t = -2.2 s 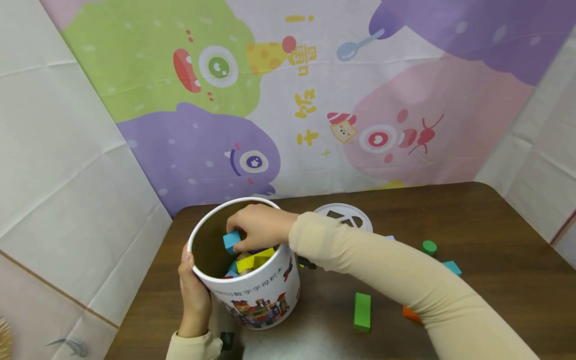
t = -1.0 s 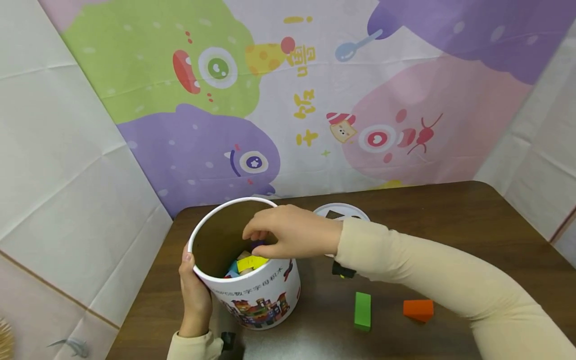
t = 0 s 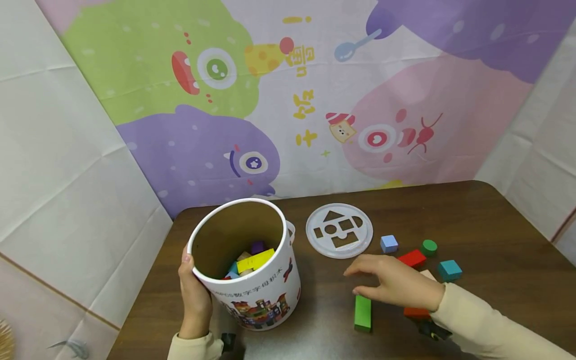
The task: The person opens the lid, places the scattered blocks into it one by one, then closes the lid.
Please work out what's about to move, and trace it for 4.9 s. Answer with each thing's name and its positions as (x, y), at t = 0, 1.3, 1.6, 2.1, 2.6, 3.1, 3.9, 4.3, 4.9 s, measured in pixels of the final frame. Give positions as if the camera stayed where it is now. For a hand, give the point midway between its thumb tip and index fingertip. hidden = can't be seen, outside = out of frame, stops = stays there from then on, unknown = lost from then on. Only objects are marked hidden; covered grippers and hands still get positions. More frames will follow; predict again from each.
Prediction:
green rectangular block: (363, 312) (362, 314) (361, 313) (353, 286) (335, 237) (279, 211) (232, 241) (232, 247) (242, 272)
right hand: (343, 280) (353, 304) (354, 305) (346, 281) (329, 236) (279, 210) (234, 237) stops

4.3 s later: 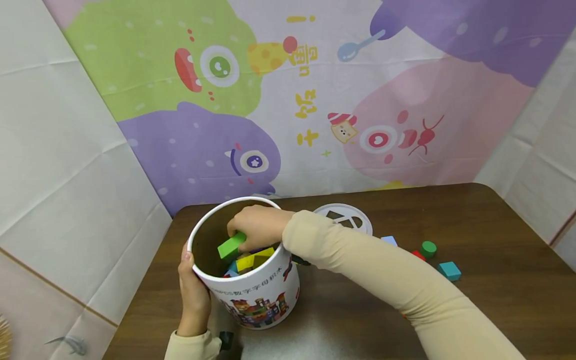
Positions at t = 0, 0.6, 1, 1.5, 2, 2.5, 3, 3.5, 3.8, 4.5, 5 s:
green rectangular block: (232, 245) (242, 271) stops
orange triangular block: (415, 312) (415, 312) (415, 312) (415, 312) (415, 312) (416, 311) (419, 311) (403, 294) (386, 272) (323, 219) (272, 218)
right hand: (236, 241) (234, 238) (252, 227) (333, 256) (386, 285) (398, 300) (408, 308) (392, 291) (376, 268) (318, 220) (270, 217)

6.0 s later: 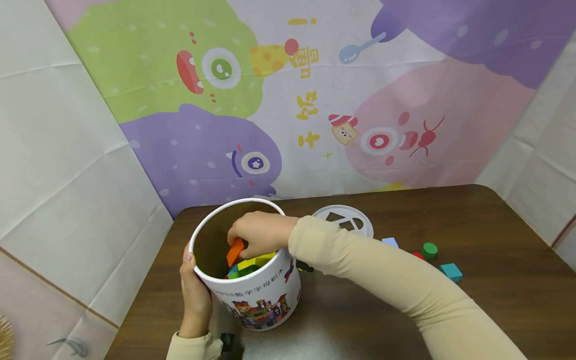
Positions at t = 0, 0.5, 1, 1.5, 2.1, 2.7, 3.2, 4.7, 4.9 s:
wooden letter cube: (426, 282) (426, 282) (426, 282) (426, 282) (426, 282) (425, 281) (411, 253) (245, 229) (237, 239)
right hand: (236, 248) (235, 244) (265, 226) (360, 241) (410, 269) (408, 277) (392, 247) (241, 227) (232, 236)

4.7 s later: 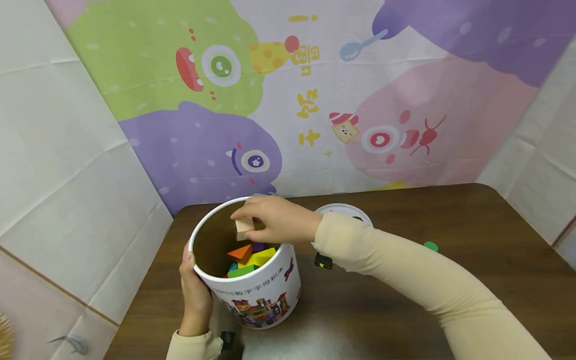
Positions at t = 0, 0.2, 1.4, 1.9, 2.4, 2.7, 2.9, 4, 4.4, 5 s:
wooden letter cube: (245, 228) (236, 238) (251, 250) stops
pale blue cube: (390, 245) (390, 245) (390, 245) (390, 245) (390, 245) (390, 245) (389, 244) (357, 215) (311, 205) (255, 222)
right hand: (240, 225) (231, 235) (267, 228) (353, 228) (381, 239) (381, 241) (380, 240) (348, 216) (305, 207) (253, 220)

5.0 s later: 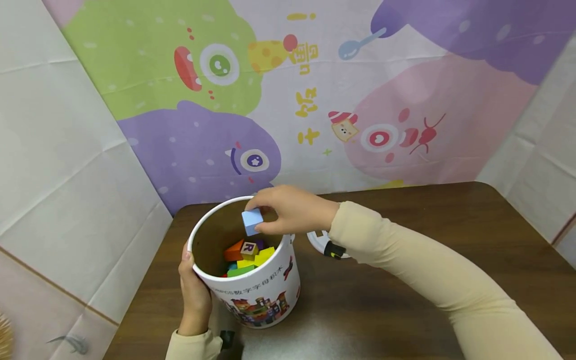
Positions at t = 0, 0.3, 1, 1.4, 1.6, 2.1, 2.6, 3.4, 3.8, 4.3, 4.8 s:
pale blue cube: (253, 221) (239, 230) (233, 265) stops
red rectangular block: (408, 263) (408, 263) (408, 263) (408, 263) (408, 263) (408, 263) (408, 263) (409, 262) (406, 261) (394, 244) (362, 222)
right hand: (252, 220) (238, 229) (236, 238) (243, 229) (257, 222) (333, 227) (382, 244) (391, 260) (392, 257) (380, 241) (350, 222)

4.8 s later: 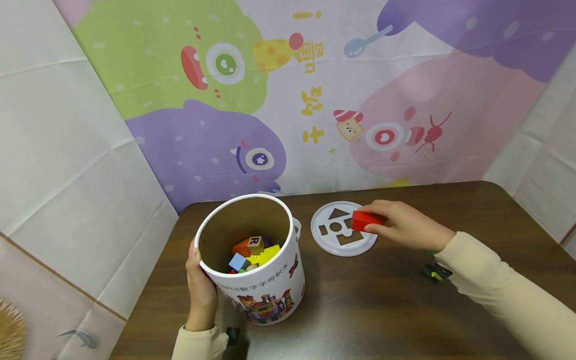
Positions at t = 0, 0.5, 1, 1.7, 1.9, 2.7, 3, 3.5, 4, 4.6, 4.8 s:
red rectangular block: (367, 221) (318, 211) (258, 219) (237, 240) (243, 253) (263, 259) stops
right hand: (355, 221) (308, 211) (252, 219) (235, 239) (237, 240) (283, 206) (346, 205) (418, 227) (437, 256) (435, 261) (431, 256)

